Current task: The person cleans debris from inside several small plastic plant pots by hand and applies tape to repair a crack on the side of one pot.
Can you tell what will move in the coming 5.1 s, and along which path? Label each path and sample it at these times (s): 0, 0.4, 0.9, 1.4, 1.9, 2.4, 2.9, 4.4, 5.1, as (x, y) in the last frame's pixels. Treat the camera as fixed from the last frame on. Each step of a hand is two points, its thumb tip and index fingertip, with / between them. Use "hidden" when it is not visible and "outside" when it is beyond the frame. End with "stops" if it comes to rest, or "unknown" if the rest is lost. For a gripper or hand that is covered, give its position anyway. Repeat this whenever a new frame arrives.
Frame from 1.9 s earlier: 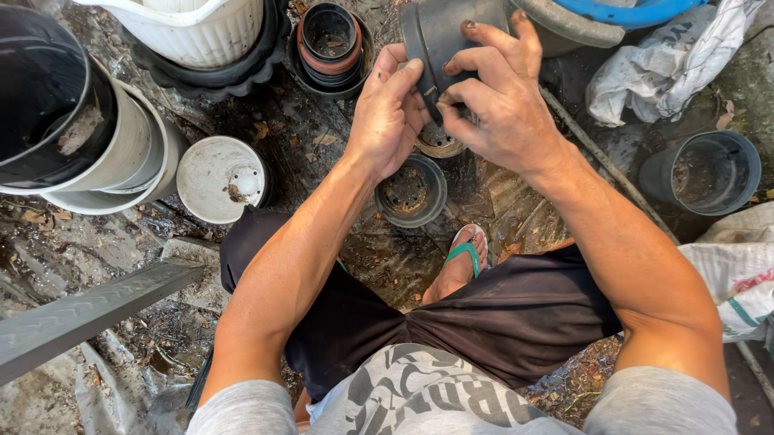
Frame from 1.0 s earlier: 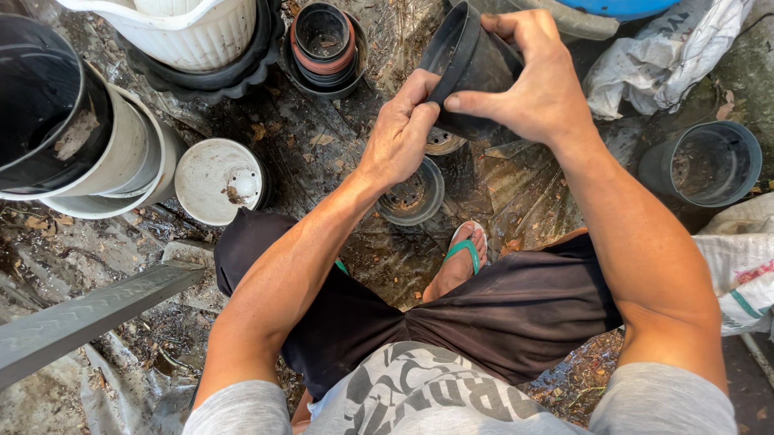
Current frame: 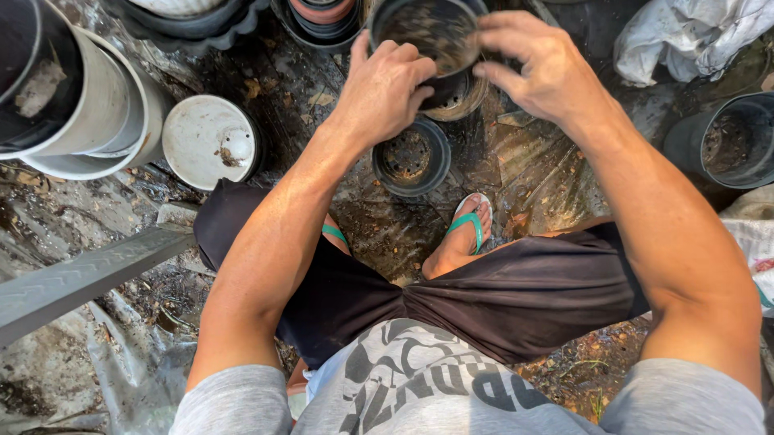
small black plastic pot: (427, 39) (361, 70) (324, 116) (316, 126) stops
small dark gray plastic pot: (457, 97) (457, 97) (457, 59) (408, 91) hidden (398, 128) (446, 126) hidden (381, 9)
left hand: (425, 90)/(429, 75) (361, 124)/(368, 126) (355, 152)/(351, 129) (437, 85)/(408, 38) (443, 73)/(413, 17) (343, 31)/(398, 27) (354, 31)/(417, 43) (405, 27)/(392, 9) outside
right hand: (480, 78)/(486, 46) (484, 85)/(500, 65) (499, 62)/(505, 58) (514, 42)/(514, 37) (517, 23)/(492, 37) (434, 141)/(448, 126) (472, 120)/(454, 91) unknown

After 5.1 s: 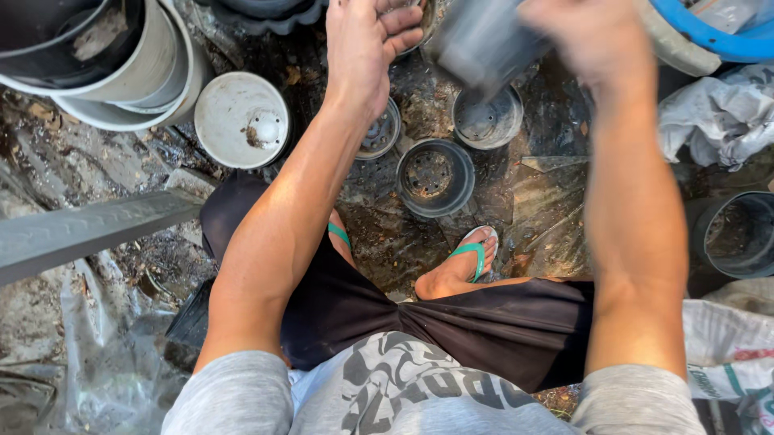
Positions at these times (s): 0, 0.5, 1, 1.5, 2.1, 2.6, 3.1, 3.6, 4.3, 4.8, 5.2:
small dark gray plastic pot: (486, 42) (374, 119) (384, 124) (384, 124) (384, 124) hidden hidden hidden hidden hidden hidden
small gray plastic pot: (489, 116) (489, 116) (489, 107) (511, 67) (447, 71) (384, 122) stops
wider cracked gray plastic pot: (435, 178) (435, 178) (435, 178) (435, 178) (435, 178) (435, 178) (457, 167) (553, 88) (526, 77) (521, 79) (519, 84)
piece of yellow-brown tape: hidden hidden hidden hidden hidden hidden hidden (545, 43) (558, 81) (553, 91) (546, 92)
left hand: outside outside outside/(408, 3) (418, 5)/outside (413, 5)/(424, 21) (416, 18)/(424, 23) unknown
right hand: (533, 14)/outside (374, 161)/(374, 152) (484, 142)/(483, 124) (536, 68)/(534, 56) (475, 73)/(471, 64) (401, 143)/(400, 125) (475, 141)/(472, 135) (587, 71)/(583, 61) (574, 123)/(584, 110) (566, 123)/(573, 123) (558, 127)/(569, 123)

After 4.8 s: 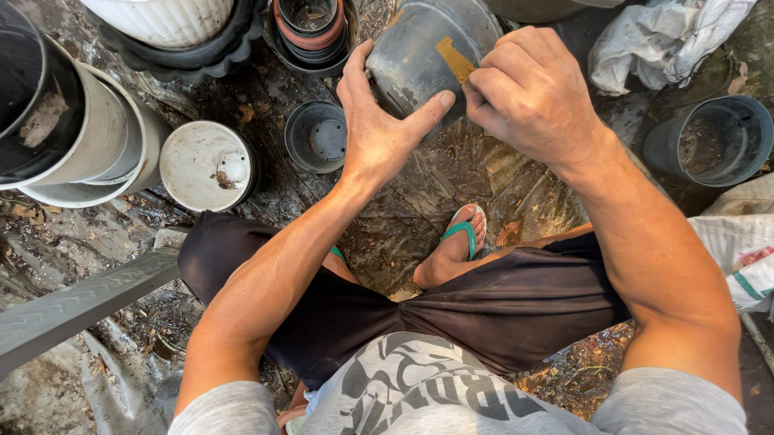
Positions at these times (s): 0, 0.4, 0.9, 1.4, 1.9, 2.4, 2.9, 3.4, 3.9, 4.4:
wider cracked gray plastic pot: (429, 58) (430, 62) (430, 71) (429, 68) (429, 68) (420, 65) (408, 58) stops
piece of yellow-brown tape: (456, 60) (455, 63) (449, 64) (453, 62) (456, 67) (454, 61) (442, 49) (444, 55) (447, 50) (453, 48)
left hand: (448, 105)/(361, 41) (447, 111)/(365, 42) (435, 100)/(361, 48) (439, 105)/(357, 44) (441, 110)/(359, 45) (444, 106)/(347, 41) (434, 99)/(335, 47) (440, 109)/(335, 53) (442, 102)/(333, 48) (441, 96)/(339, 47)
right hand: (482, 87)/(484, 85) (480, 93)/(484, 86) (506, 89)/(508, 75) (490, 82)/(488, 69) (485, 85)/(492, 81) (476, 84)/(484, 85) (475, 72)/(473, 62) (472, 63)/(474, 67) (466, 59)/(473, 66) (470, 60)/(475, 75)

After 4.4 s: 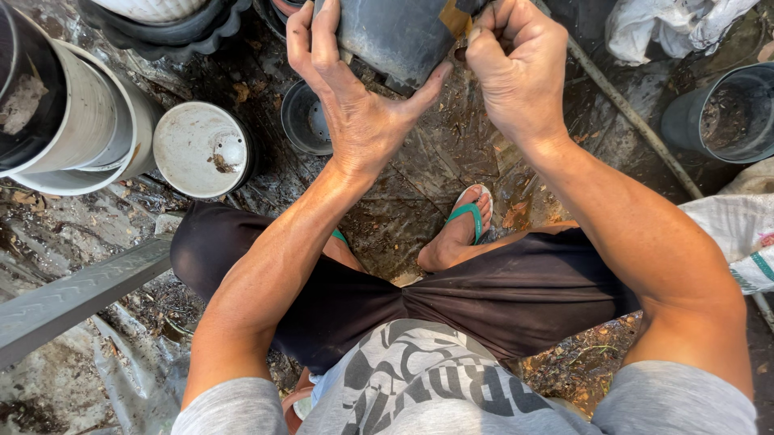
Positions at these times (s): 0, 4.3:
wider cracked gray plastic pot: (402, 31) outside
piece of yellow-brown tape: (455, 18) (430, 1)
left hand: (443, 72)/(327, 19) (424, 60)/outside

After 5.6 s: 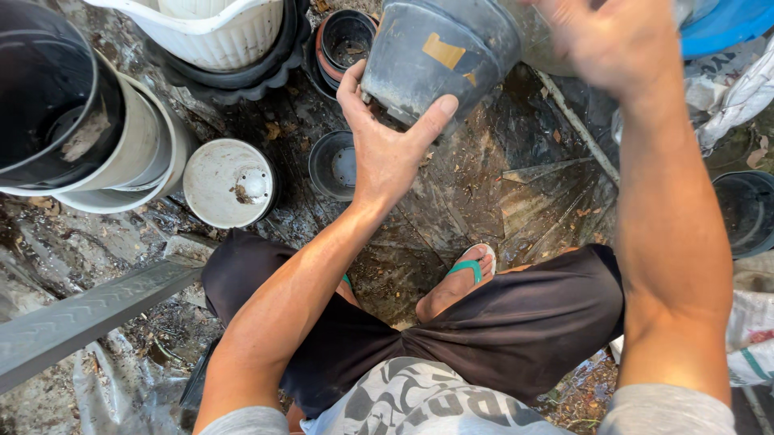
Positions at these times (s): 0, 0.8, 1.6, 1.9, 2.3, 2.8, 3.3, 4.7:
wider cracked gray plastic pot: (438, 56) (498, 121) (464, 98) (462, 98) (460, 99) (456, 96) (453, 96) (441, 94)
piece of yellow-brown tape: (443, 51) (497, 166) (485, 147) (488, 142) (488, 144) (486, 140) (485, 137) (477, 133)
left hand: (450, 107)/(366, 59) (469, 165)/(458, 145) (465, 151)/(449, 138) (464, 151)/(449, 140) (466, 151)/(449, 139) (467, 146)/(450, 138) (465, 144)/(447, 136) (459, 140)/(443, 131)
right hand: (541, 10)/(545, 7) (539, 133)/(548, 108) (512, 142)/(522, 138) (508, 148)/(521, 142) (512, 129)/(522, 131) (518, 118)/(521, 123) (507, 128)/(515, 125) (503, 125)/(509, 124)

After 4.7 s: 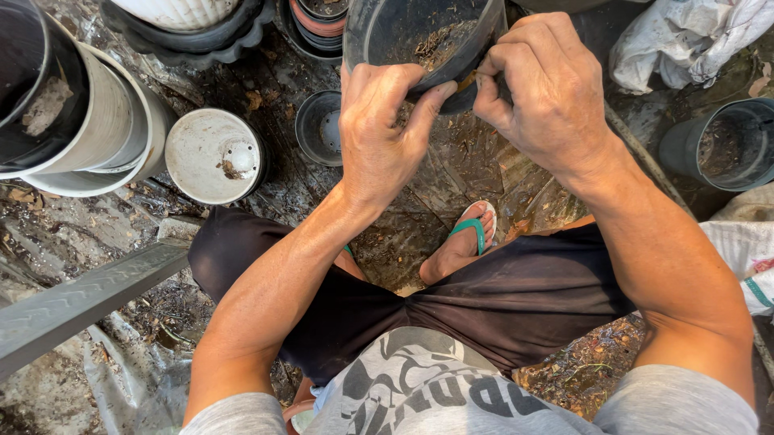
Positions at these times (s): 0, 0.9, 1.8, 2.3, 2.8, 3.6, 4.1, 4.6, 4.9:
wider cracked gray plastic pot: (423, 39) (419, 37) (415, 33) (407, 31) (421, 37) (423, 44) (424, 49) (413, 67) (426, 87)
piece of yellow-brown tape: (467, 82) (463, 82) (468, 86) (499, 76) (523, 72) (536, 91) (497, 101) (483, 80) (466, 84)
left hand: (447, 91)/(429, 82) (447, 89)/(427, 82) (446, 90)/(433, 87) (420, 67)/(399, 62) (424, 72)/(412, 73) (427, 78)/(412, 84) (430, 81)/(412, 74) (421, 109)/(448, 108) (425, 110)/(450, 98)
right hand: (495, 71)/(501, 67) (485, 96)/(495, 86) (475, 99)/(487, 103) (516, 77)/(509, 67) (535, 73)/(540, 65) (529, 98)/(564, 108) (496, 124)/(524, 110) (484, 98)/(509, 88) (473, 103)/(490, 99)

